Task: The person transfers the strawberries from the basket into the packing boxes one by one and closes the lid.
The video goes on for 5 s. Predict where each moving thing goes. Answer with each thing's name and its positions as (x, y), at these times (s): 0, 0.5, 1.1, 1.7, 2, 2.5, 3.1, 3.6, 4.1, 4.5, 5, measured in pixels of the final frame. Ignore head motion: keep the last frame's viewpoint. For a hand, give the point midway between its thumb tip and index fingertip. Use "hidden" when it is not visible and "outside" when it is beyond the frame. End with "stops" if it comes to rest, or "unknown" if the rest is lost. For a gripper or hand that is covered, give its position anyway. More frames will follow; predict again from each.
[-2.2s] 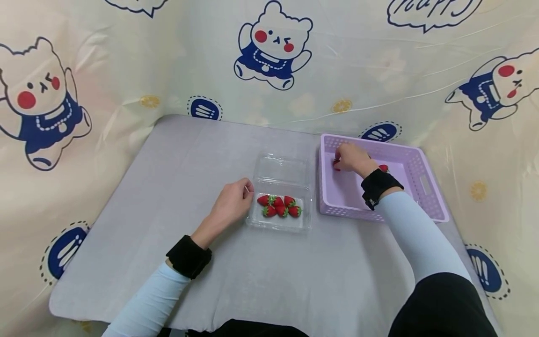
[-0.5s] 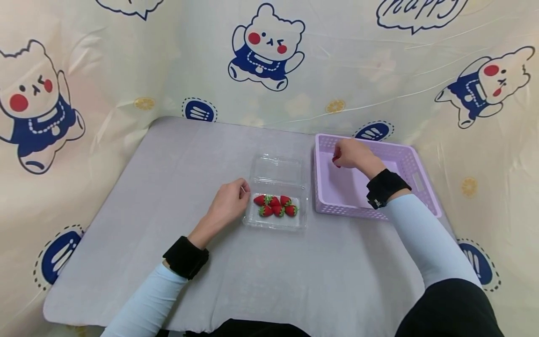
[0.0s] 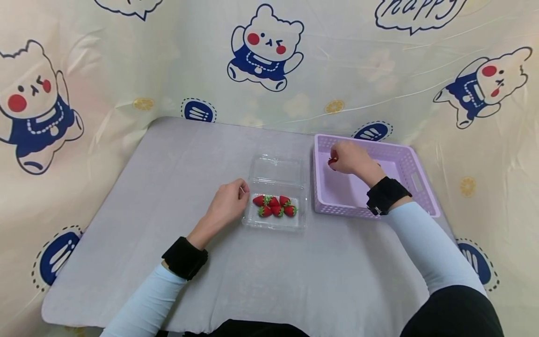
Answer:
red strawberry: (333, 161) (333, 163) (332, 169) (327, 172) (325, 173) (318, 176) (309, 186) (303, 195) (298, 202) (294, 208) (292, 214)
right hand: (325, 163) (324, 164) (322, 171) (317, 174) (315, 175) (307, 179) (297, 188) (292, 197) (287, 205) (283, 211) (280, 217)

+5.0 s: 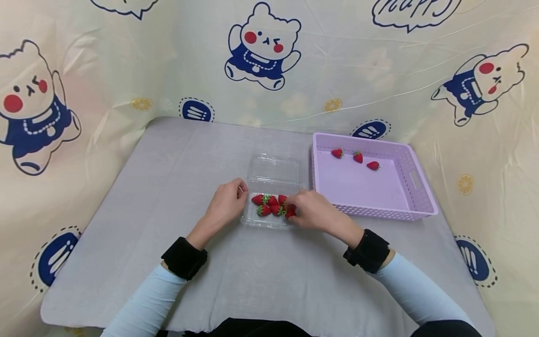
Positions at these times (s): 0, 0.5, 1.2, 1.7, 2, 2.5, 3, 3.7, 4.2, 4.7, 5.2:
left hand: (238, 194) (238, 194) (238, 194) (238, 194) (238, 194) (238, 194) (239, 194) (237, 190) (240, 185) (248, 182) (253, 180)
right hand: (278, 216) (277, 219) (276, 221) (277, 222) (277, 222) (276, 221) (276, 221) (279, 204) (295, 185) (314, 169) (326, 158)

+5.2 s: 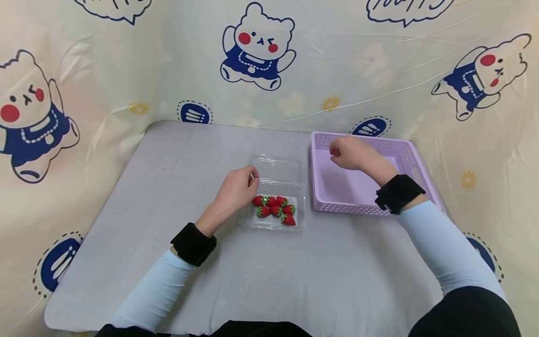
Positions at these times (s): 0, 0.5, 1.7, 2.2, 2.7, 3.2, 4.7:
red strawberry: (335, 152) (335, 152) (334, 151) (335, 152) (334, 153) (332, 154) (333, 162)
left hand: (250, 181) (259, 180) (268, 181) (270, 181) (268, 182) (267, 183) (251, 184)

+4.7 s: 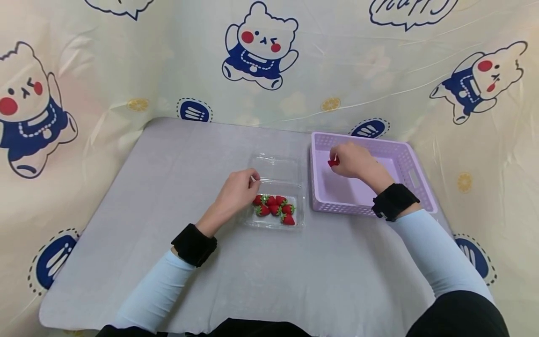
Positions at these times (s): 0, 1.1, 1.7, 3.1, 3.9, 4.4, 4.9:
red strawberry: (334, 163) (325, 168) (316, 175) (284, 203) (276, 213) (273, 216) (272, 219)
left hand: (252, 183) (243, 186) (238, 189) stops
right hand: (325, 164) (315, 173) (303, 181) (273, 210) (266, 219) stops

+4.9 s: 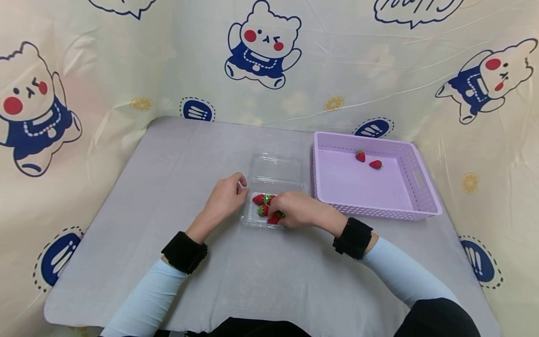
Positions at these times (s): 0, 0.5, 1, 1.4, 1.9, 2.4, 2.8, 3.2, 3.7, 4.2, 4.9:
right hand: (266, 222) (267, 222) (268, 222) (269, 221) (268, 219) (269, 208) (280, 193) (295, 181) (324, 165) (349, 159) (363, 161)

